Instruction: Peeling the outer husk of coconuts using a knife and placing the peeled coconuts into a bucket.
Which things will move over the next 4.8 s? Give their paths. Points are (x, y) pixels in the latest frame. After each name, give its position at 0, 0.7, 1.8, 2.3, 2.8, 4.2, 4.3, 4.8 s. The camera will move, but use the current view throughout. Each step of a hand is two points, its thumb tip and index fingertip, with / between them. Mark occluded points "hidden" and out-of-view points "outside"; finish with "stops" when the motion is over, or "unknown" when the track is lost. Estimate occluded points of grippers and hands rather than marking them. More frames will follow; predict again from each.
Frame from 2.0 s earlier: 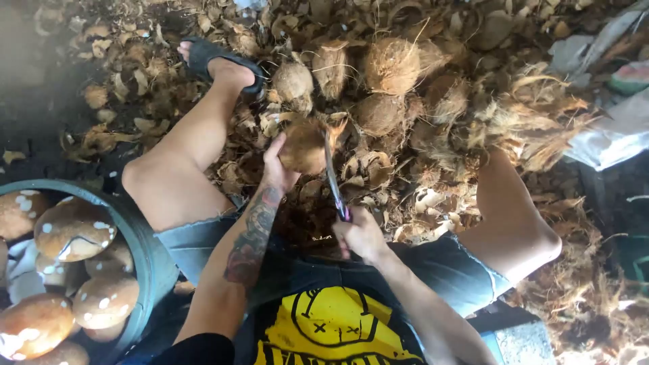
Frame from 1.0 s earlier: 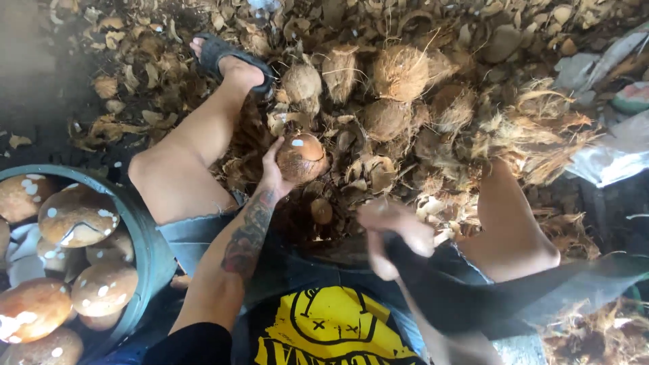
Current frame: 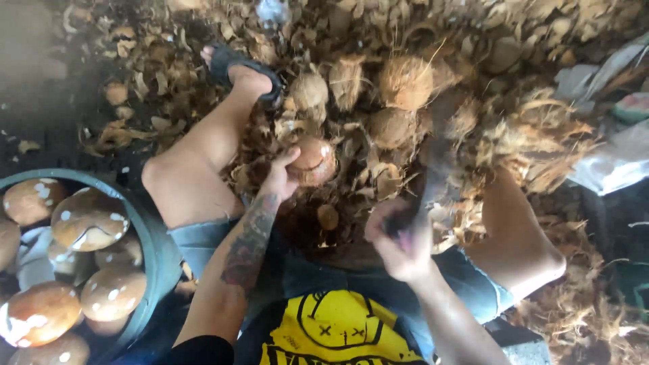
brown coconut with white chipped spots: (311, 162) (312, 162) (303, 159) (305, 159) (306, 161) (310, 171) (310, 169) (304, 150)
curved knife with purple handle: (431, 188) (450, 275) (451, 278) (508, 281) (445, 193) (358, 203) (367, 181) (365, 189)
left hand: (301, 142)/(301, 140) (304, 138)/(303, 147) (289, 141)/(291, 142) (300, 137)/(283, 136) (288, 143)/(293, 143) (293, 138)/(310, 152) (296, 141)/(307, 146) (265, 126)/(298, 124)
right hand: (371, 227)/(372, 235) (356, 229)/(356, 228) (352, 219)/(353, 220) (361, 225)/(366, 223) (360, 214)/(361, 226) (355, 243)/(357, 256) (365, 227)/(369, 242) (362, 229)/(364, 236)

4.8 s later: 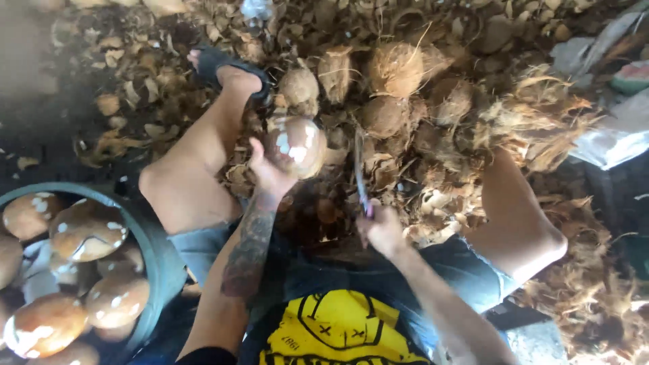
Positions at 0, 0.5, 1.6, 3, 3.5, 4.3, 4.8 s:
brown coconut with white chipped spots: (296, 147) (295, 147) (302, 156) (305, 164) (307, 159) (312, 169) (304, 167)
curved knife with purple handle: (361, 182) (356, 200) (340, 194) (465, 294) (484, 234) (360, 195) (345, 189)
left hand: (254, 126)/(288, 122) (273, 130)/(284, 126) (289, 141)/(299, 144) (291, 136)/(306, 151) (298, 135)/(308, 141) (314, 134)/(307, 147) (295, 142)/(300, 148)
right hand: (361, 223)/(362, 230) (348, 229)/(348, 232) (343, 233)/(348, 243) (367, 223)/(368, 220) (367, 218)/(364, 212) (359, 233)/(362, 231) (366, 225)/(364, 227)

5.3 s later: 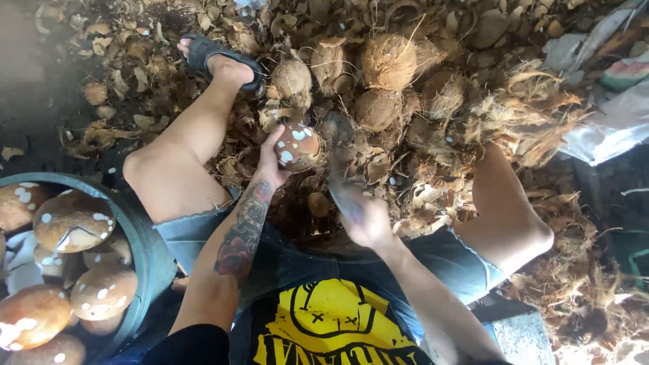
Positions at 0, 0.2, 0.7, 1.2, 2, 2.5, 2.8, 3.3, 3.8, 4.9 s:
brown coconut with white chipped spots: (298, 148) (297, 152) (300, 162) (300, 159) (302, 155) (295, 160) (297, 157) (290, 145) (302, 160) (299, 149)
curved knife with purple handle: (345, 188) (353, 173) (350, 191) (333, 194) (353, 204) (331, 186) (397, 176) (357, 156) (351, 172) (369, 140)
left hand: (285, 126)/(291, 133) (282, 129)/(293, 130) (288, 130)/(299, 137) (280, 134)/(292, 137) (279, 135)/(291, 131) (285, 132)/(291, 139) (283, 131)/(288, 135) (263, 119)/(283, 123) (298, 135)/(301, 141) (286, 128)/(291, 135)
right hand: (340, 221)/(338, 217) (352, 216)/(352, 227) (345, 227)/(351, 240) (340, 232)/(341, 240) (342, 225)/(343, 236) (345, 212)/(346, 208) (360, 207)/(360, 212) (353, 203)/(352, 210) (357, 215)/(360, 214) (367, 181)/(377, 173)

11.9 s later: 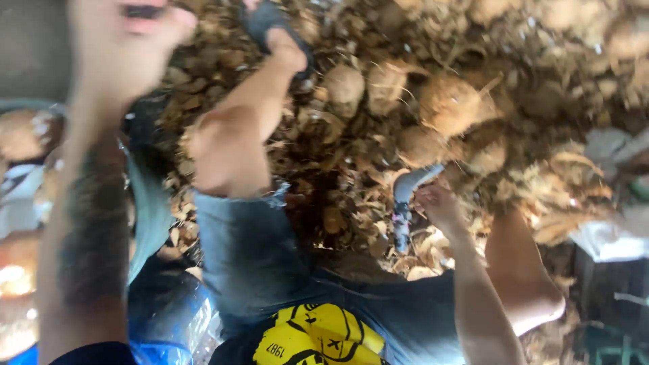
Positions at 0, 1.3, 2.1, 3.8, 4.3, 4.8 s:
curved knife with purple handle: (404, 193) (428, 181) (406, 173) hidden (369, 191) (369, 191)
pale hairy coconut: (344, 86) (344, 98) (338, 160) (379, 197) (331, 178) (337, 152)
tuft of coconut husk fiber: hidden hidden hidden (419, 197) outside hidden
left hand: (220, 21)/(208, 21) (319, 73)/(329, 79) (338, 143)/(327, 134) (381, 179)/(395, 180) (320, 162)/(334, 166) (324, 120)/(342, 128)
right hand: (418, 194)/(416, 195) (412, 223)/(413, 216) (374, 210)/(380, 207) (482, 158)/(451, 187) outside (498, 182)/(522, 175)

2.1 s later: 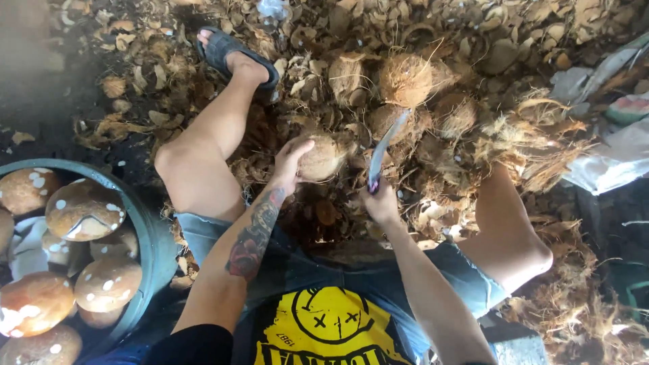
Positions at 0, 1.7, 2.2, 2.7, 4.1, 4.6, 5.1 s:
curved knife with purple handle: (381, 152) hidden (350, 177) (350, 177) (328, 205) (334, 202) (329, 197)
pale hairy coconut: (317, 157) (352, 173) (313, 173) (311, 146) (298, 166) (300, 172) (303, 171)
tuft of coconut husk fiber: hidden (384, 160) (614, 115) hidden hidden hidden hidden
left hand: (312, 140)/(303, 136) (349, 155)/(366, 156) (298, 159)/(313, 162) (291, 118)/(311, 124) (284, 138)/(295, 146) (287, 140)/(297, 148) (296, 143)/(301, 150)
right hand: (359, 194)/(365, 191) (431, 110)/(409, 142) outside/(644, 107) (473, 143)/(494, 131) (344, 246)/(346, 250) (341, 243)/(342, 248) (338, 240)/(342, 246)

